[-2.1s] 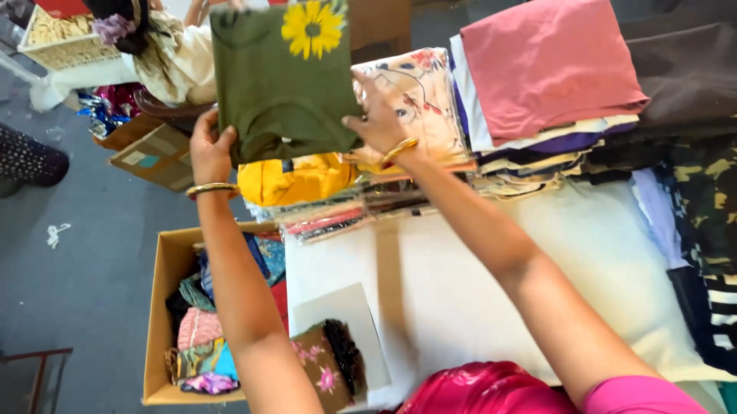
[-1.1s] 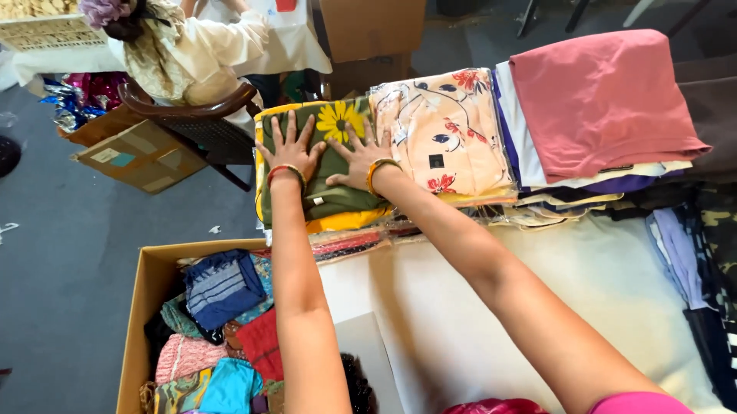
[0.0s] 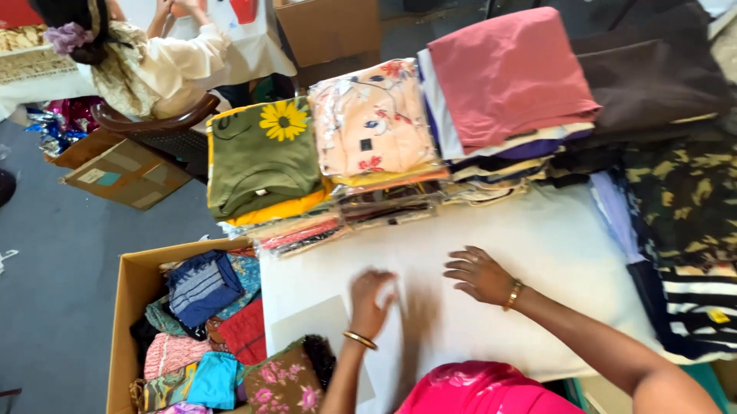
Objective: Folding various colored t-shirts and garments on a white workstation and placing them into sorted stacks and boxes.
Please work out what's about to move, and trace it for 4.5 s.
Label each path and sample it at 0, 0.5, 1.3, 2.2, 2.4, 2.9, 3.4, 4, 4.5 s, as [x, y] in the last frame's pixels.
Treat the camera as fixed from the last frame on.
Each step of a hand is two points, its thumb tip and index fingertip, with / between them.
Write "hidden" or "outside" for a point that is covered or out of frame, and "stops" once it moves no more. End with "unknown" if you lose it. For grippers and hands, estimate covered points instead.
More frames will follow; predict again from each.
white drawstring pants: hidden outside outside outside outside [481, 283] [440, 268] [411, 268] [480, 253]
left hand: [396, 301]/[394, 279] [474, 340]/[474, 315] [498, 334]/[495, 308] [505, 338]/[500, 310] [514, 288]/[510, 263] [458, 325]/[460, 310] [369, 287]/[381, 282] [377, 309]/[370, 285] [407, 300]/[398, 293]
right hand: [455, 286]/[445, 273] outside outside unknown

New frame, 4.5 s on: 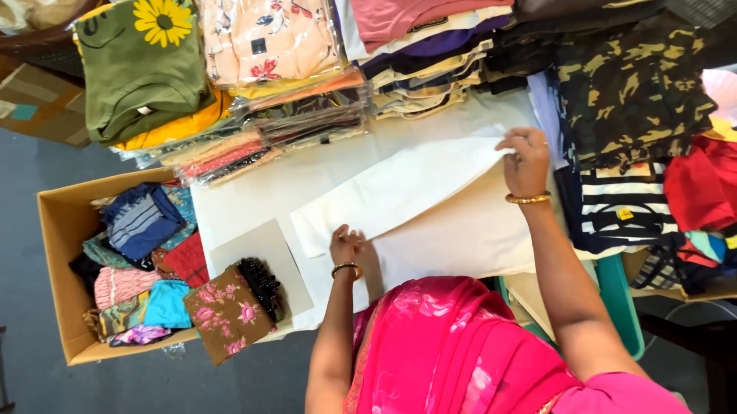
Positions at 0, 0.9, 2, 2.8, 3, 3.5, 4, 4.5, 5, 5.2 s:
white drawstring pants: [401, 187] [425, 160] [413, 205] [417, 207] [412, 202] [406, 199] [435, 192] [436, 192] [425, 200] [426, 198]
left hand: [355, 233]/[347, 227] [298, 173]/[291, 170] [432, 240]/[438, 221] [329, 257]/[312, 251] [321, 255]/[300, 262] [317, 237]/[312, 241] [415, 230]/[413, 211] [371, 219]/[353, 208] [348, 231]/[338, 223] [349, 233]/[339, 223]
right hand: [511, 157]/[499, 152] [547, 127]/[564, 111] [526, 244]/[528, 220] [508, 213]/[523, 187] [499, 212]/[519, 186] [493, 211]/[517, 179] [456, 228]/[457, 202] [495, 211]/[505, 191] [419, 231]/[418, 218] [406, 226]/[404, 213]

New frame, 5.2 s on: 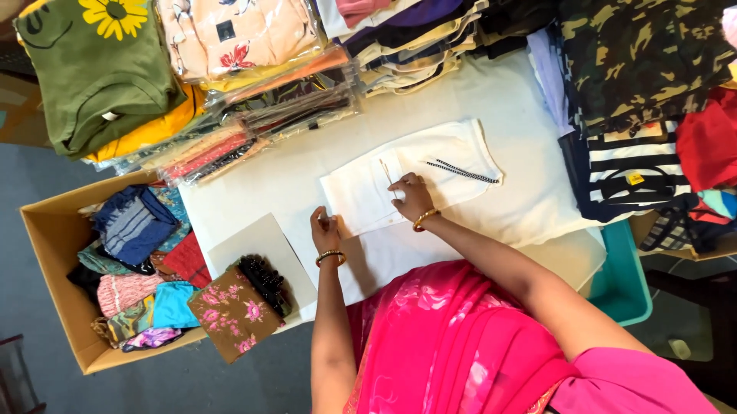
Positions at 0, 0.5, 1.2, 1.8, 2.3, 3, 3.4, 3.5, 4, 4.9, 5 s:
white drawstring pants: [409, 175] [413, 175] [416, 180] [439, 165] [439, 164] [429, 156] [427, 163] [424, 169] [407, 179] [387, 170] [385, 151]
left hand: [334, 216]/[323, 207] [335, 212]/[327, 207] [366, 207]/[349, 195] [446, 200]/[438, 176] [399, 213]/[398, 204] [382, 186]/[383, 185] [399, 176]/[377, 167] [394, 179]/[378, 166] [381, 204]/[368, 201] [377, 203]/[375, 205] [372, 203]/[373, 202]
right hand: [392, 204]/[390, 191] [393, 204]/[392, 189] [429, 204]/[429, 181] [464, 170]/[472, 167] [463, 165]/[471, 159] [443, 209]/[441, 183] [445, 190]/[458, 171] [443, 196]/[454, 178] [411, 201]/[409, 167] [416, 160]/[409, 152] [420, 162]/[411, 154]

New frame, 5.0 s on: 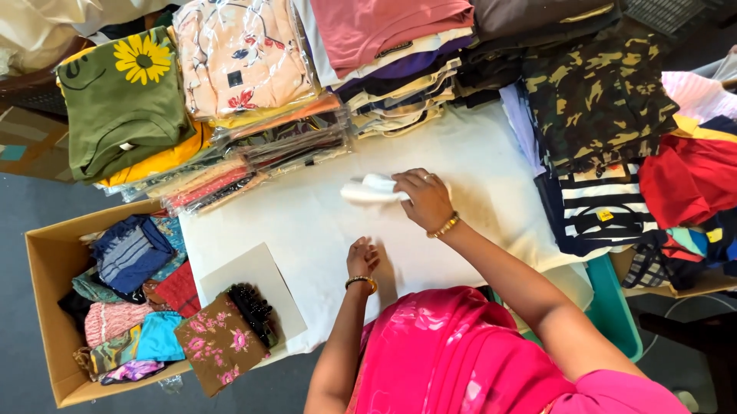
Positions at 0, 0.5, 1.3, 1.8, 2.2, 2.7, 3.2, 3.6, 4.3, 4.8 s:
white drawstring pants: [375, 190] [410, 209] [401, 208] [405, 208] [410, 207] [396, 219] [407, 227] [404, 225] [394, 220] [374, 229]
left hand: [365, 241]/[366, 239] [357, 240]/[371, 240] [367, 243]/[374, 242] [376, 243]/[377, 242] [393, 236]/[372, 229] [380, 253]/[361, 235] [383, 241]/[365, 231] [398, 249]/[387, 244] [402, 243]/[397, 237] [346, 267]/[350, 263]
right hand: [407, 200]/[399, 192] [430, 243]/[420, 237] [408, 203]/[403, 195] [428, 219]/[432, 198] [417, 250]/[409, 222] [409, 238]/[400, 226] [426, 218]/[431, 204] [424, 224]/[430, 207] [411, 241]/[410, 218] [395, 244]/[393, 221]

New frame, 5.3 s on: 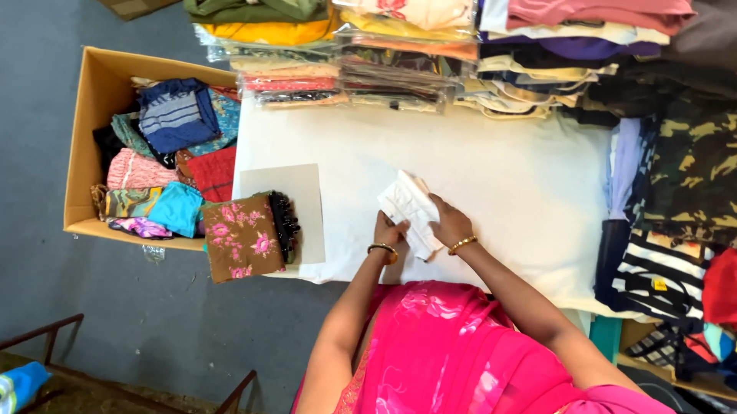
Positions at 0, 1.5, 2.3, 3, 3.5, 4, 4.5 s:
white drawstring pants: [412, 214] [239, 262] [249, 259] [257, 227] stops
red t-shirt: [722, 285] [722, 285] [722, 285] [722, 285] [722, 285] outside outside
left hand: [406, 218]/[397, 210] [219, 285]/[217, 286] [255, 254]/[220, 247] [344, 192]/[341, 178] [468, 263]/[481, 250] [474, 280]/[484, 265] [478, 281]/[489, 263]
right hand: [428, 222]/[431, 194] [243, 247]/[245, 222] [316, 252]/[300, 223] [508, 259]/[512, 240] [680, 365]/[681, 364] [735, 353]/outside outside

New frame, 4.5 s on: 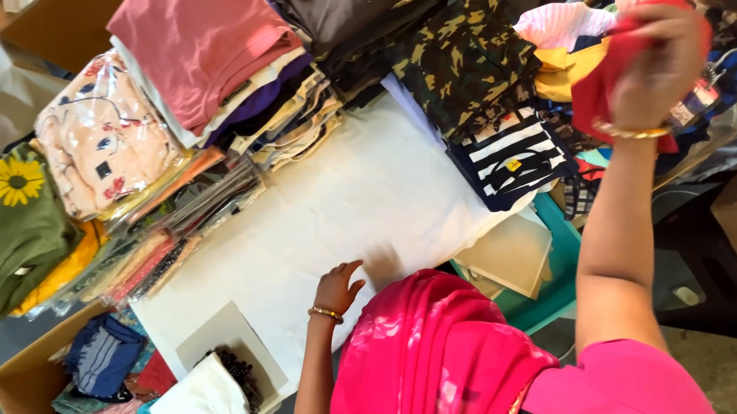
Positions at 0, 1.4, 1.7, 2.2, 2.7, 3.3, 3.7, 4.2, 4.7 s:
red t-shirt: [616, 75] [260, 227] [274, 189] [319, 231] [317, 236] [318, 218] [287, 166] [324, 204] [335, 223]
left hand: [364, 282]/[361, 262] [142, 282]/[141, 275] [163, 274]/[161, 271] [282, 315]/[272, 310] [283, 313]/[267, 309] [263, 296]/[261, 291] [186, 215]/[180, 210] [266, 284]/[264, 277] [299, 314]/[280, 293]
right hand: [635, 40]/[633, 41] [327, 158]/[320, 157] [340, 118]/[336, 119] [401, 217]/[388, 216] [393, 208]/[386, 204] [391, 182]/[389, 182] [342, 79]/[341, 78] [408, 188]/[409, 185] [425, 216]/[419, 212]

